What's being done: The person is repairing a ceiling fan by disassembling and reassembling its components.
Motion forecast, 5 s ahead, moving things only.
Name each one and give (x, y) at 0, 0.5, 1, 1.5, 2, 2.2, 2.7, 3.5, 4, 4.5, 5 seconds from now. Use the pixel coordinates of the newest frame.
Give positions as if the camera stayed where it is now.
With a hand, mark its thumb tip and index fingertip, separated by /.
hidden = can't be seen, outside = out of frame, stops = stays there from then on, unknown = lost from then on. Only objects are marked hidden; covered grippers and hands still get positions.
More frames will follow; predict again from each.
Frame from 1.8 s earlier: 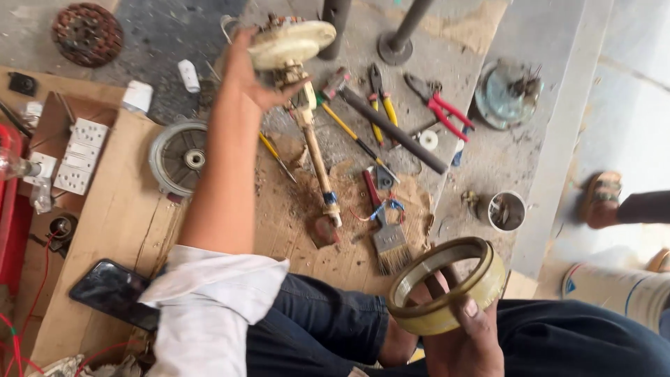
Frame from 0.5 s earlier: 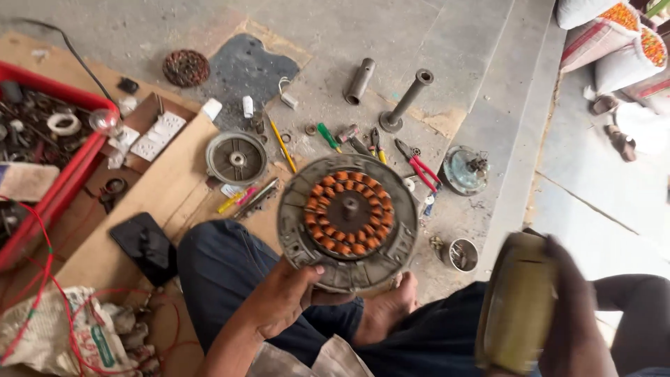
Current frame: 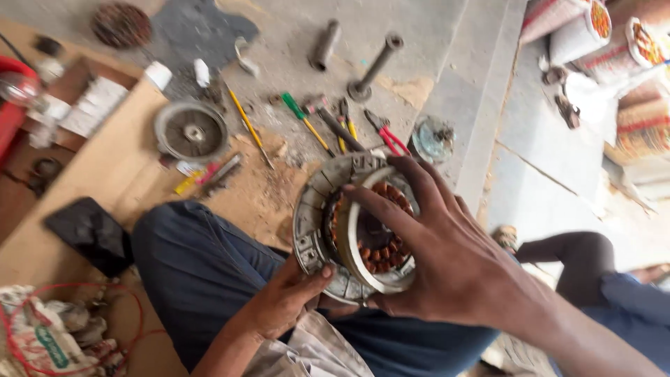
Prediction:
fan motor housing with copper-wound stator and rod: (356, 227) (360, 232) (353, 232) (350, 233) (348, 230) (352, 233) (350, 219) (360, 217) (363, 222) (384, 229) (381, 230)
yellowish metal rotor ring: (385, 230) (369, 232) (356, 232) (353, 233) (353, 230) (350, 231) (358, 214) (377, 213) (374, 226) (397, 233) (390, 234)
left hand: (329, 269)/(338, 237) (334, 272)/(344, 238) (343, 297)/(347, 243) (340, 294)/(333, 224) (340, 294)/(338, 234) (341, 292)/(338, 229) (329, 279)/(340, 230) (321, 268)/(331, 233) (320, 264)/(322, 232) (351, 216)/(353, 200) (346, 214)/(350, 205)
right hand: (386, 302)/(356, 188) (370, 299)/(328, 197) (362, 303)/(328, 194) (370, 294)/(326, 194) (360, 296)/(323, 195) (359, 299)/(321, 194) (360, 287)/(330, 170) (412, 291)/(338, 196) (439, 205)/(416, 179) (452, 203)/(438, 206) (456, 205)/(433, 193)

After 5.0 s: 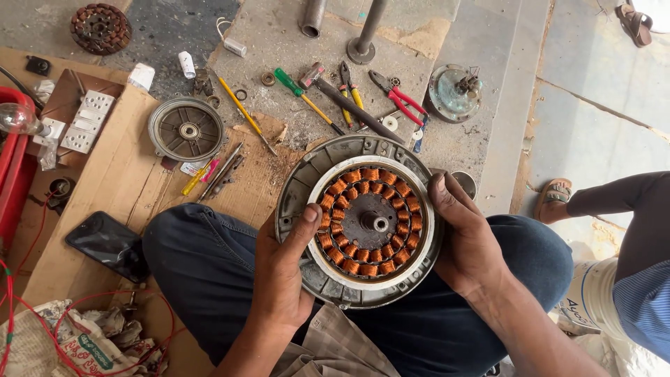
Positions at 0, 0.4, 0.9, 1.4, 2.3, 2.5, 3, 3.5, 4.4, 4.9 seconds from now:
fan motor housing with copper-wound stator and rod: (360, 221) (358, 215) (357, 213) (368, 209) (372, 196) (373, 201) (366, 200) (361, 207) (358, 219) (363, 219)
yellowish metal rotor ring: (371, 223) (368, 214) (366, 211) (378, 204) (381, 188) (380, 193) (373, 192) hidden hidden hidden
round grey motor cover with bearing: (187, 130) (187, 130) (187, 130) (187, 130) (190, 125) (192, 137) (203, 71) (340, 172) (364, 185) (371, 188)
left hand: (313, 213)/(323, 200) (313, 212)/(317, 189) (323, 217)/(320, 180) (318, 199)/(307, 157) (183, 147)/(154, 152) (188, 156)/(167, 147) (174, 127)/(157, 68) (340, 233)/(339, 212) (334, 238)/(372, 232) (313, 230)/(341, 233)
right hand: (440, 180)/(418, 169) (434, 182)/(412, 164) (445, 177)/(419, 157) (432, 183)/(425, 139) (436, 177)/(425, 137) (438, 178)/(429, 141) (436, 185)/(430, 146) (432, 188)/(424, 149) (472, 185)/(419, 156) (456, 194)/(425, 154)

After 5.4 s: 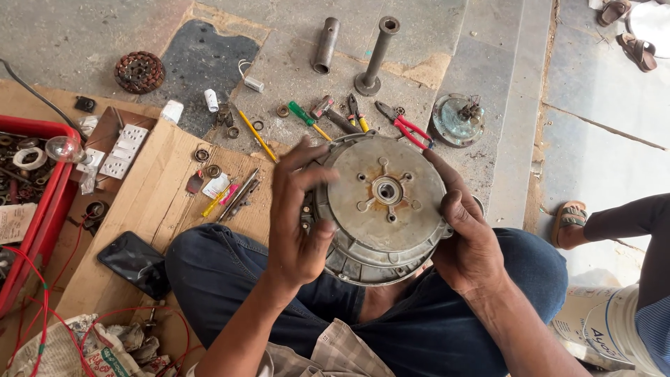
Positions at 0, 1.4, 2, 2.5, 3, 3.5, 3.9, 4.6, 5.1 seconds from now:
fan motor housing with copper-wound stator and rod: (375, 213) (358, 204) (367, 201) (370, 198) (363, 201) (370, 201) (363, 204) (354, 207) (353, 197)
round grey motor cover with bearing: (385, 194) (360, 187) (350, 184) (352, 171) (351, 176) (361, 180) (361, 184) (354, 190) (351, 179)
left hand: (327, 222)/(336, 180) (298, 190)/(312, 154) (338, 239)/(311, 168) (380, 224)/(341, 139) (372, 214)/(349, 148) (377, 223)/(358, 154) (364, 209)/(350, 154) (307, 164)/(309, 144) (314, 174)/(310, 145)
right hand: (461, 195)/(426, 157) (449, 184)/(416, 147) (444, 185)/(423, 149) (443, 184)/(432, 145) (436, 181)/(431, 155) (412, 187)/(417, 144) (407, 183)/(418, 141) (416, 173)/(402, 149) (424, 167)/(406, 145)

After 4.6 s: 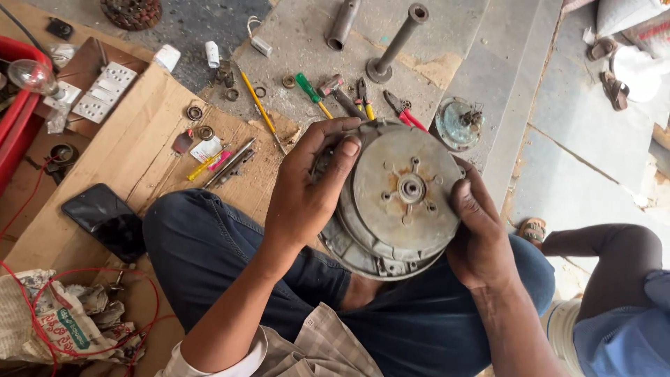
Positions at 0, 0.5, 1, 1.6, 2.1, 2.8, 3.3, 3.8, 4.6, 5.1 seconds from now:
fan motor housing with copper-wound stator and rod: (385, 202) (388, 192) (398, 186) (395, 194) (388, 195) (398, 188) (392, 195) (390, 196) (388, 190) (392, 190)
round grey motor cover with bearing: (406, 191) (412, 181) (415, 177) (411, 186) (405, 187) (414, 182) (406, 186) (405, 191) (401, 178) (404, 181)
left hand: (354, 147)/(356, 124) (358, 160)/(358, 126) (369, 158)/(359, 133) (392, 176)/(363, 123) (380, 175)/(363, 132) (394, 178)/(365, 120) (384, 177)/(373, 134) (384, 189)/(369, 141) (378, 166)/(369, 129) (379, 157)/(362, 130)
right hand: (459, 183)/(442, 153) (472, 181)/(449, 150) (472, 184)/(461, 151) (456, 196)/(454, 157) (453, 191)/(448, 149) (454, 187)/(452, 155) (445, 184)/(434, 161) (448, 188)/(438, 161) (441, 168)/(437, 143) (467, 176)/(444, 156)

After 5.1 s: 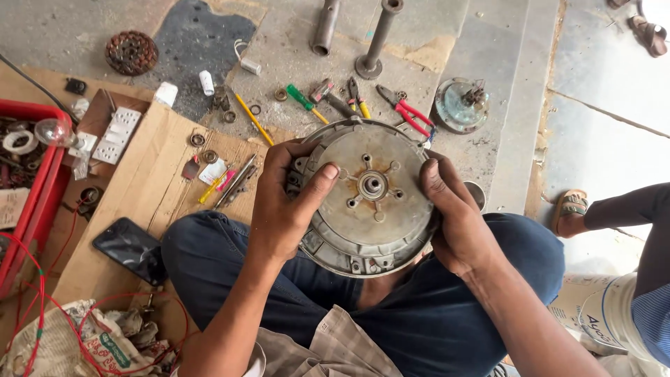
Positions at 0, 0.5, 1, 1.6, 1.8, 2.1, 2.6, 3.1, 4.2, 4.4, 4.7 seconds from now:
fan motor housing with copper-wound stator and rod: (361, 199) (357, 199) (362, 199) (362, 199) (362, 197) (355, 197) (351, 198) (339, 188) (348, 199) (351, 202) (354, 209)
round grey motor cover with bearing: (371, 187) (367, 186) (371, 186) (368, 185) (369, 182) (358, 182) (354, 181) (321, 171) (356, 195) (358, 191) (362, 196)
hammer with reddish head and dark handle: (339, 105) (339, 105) (339, 105) (339, 105) (339, 105) (339, 105) (339, 105) (339, 105) (500, 75) (635, 147) (506, 226)
left hand: (333, 172)/(318, 148) (328, 173)/(310, 138) (337, 174)/(327, 134) (366, 213)/(332, 129) (375, 236)/(342, 136) (371, 224)/(339, 133) (360, 222)/(328, 135) (331, 209)/(305, 129) (362, 237)/(330, 140) (365, 231)/(336, 137) (365, 236)/(340, 147)
right hand: (432, 168)/(413, 151) (433, 171)/(414, 151) (430, 171)/(414, 151) (427, 174)/(415, 148) (430, 170)/(414, 145) (434, 162)/(413, 140) (527, 174)/(505, 137) (525, 274)/(531, 269) (499, 128)/(490, 118) (595, 200)/(610, 162) (527, 304)/(538, 245)

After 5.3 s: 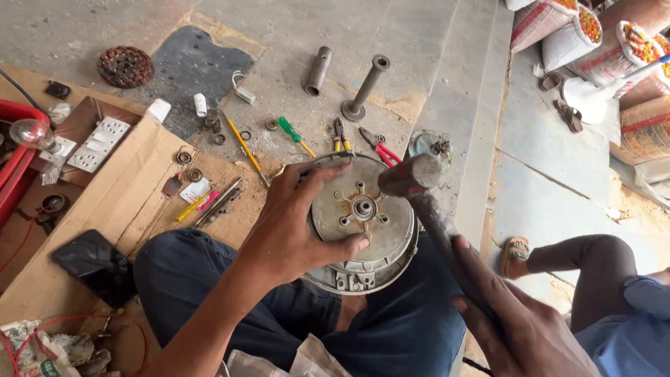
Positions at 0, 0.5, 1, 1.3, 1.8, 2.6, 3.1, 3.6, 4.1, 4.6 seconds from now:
fan motor housing with copper-wound stator and rod: (353, 225) (354, 228) (346, 221) (350, 213) (350, 218) (345, 207) (342, 202) (350, 211) (343, 214) (344, 215)
round grey motor cover with bearing: (362, 210) (365, 214) (356, 207) (355, 195) (359, 203) (353, 190) (349, 182) (357, 194) (352, 196) (351, 196)
hammer with reddish head and dark handle: (447, 241) (443, 223) (461, 261) (468, 263) (457, 244) (443, 236) (439, 235) (423, 204) (441, 227) (428, 240)
left hand: (362, 247)/(343, 167) (363, 246)/(333, 161) (354, 235)/(332, 156) (355, 226)/(326, 151) (358, 232)/(329, 155) (350, 222)/(325, 146) (348, 216)/(320, 144) (352, 224)/(327, 151) stops
right hand: (460, 306)/(459, 240) (452, 297)/(452, 230) (472, 323)/(481, 262) (480, 330)/(491, 272) (469, 314)/(471, 249) (465, 300)/(474, 233) (463, 303)/(472, 240) (442, 263)/(445, 191) (451, 303)/(456, 238) (450, 315)/(451, 254)

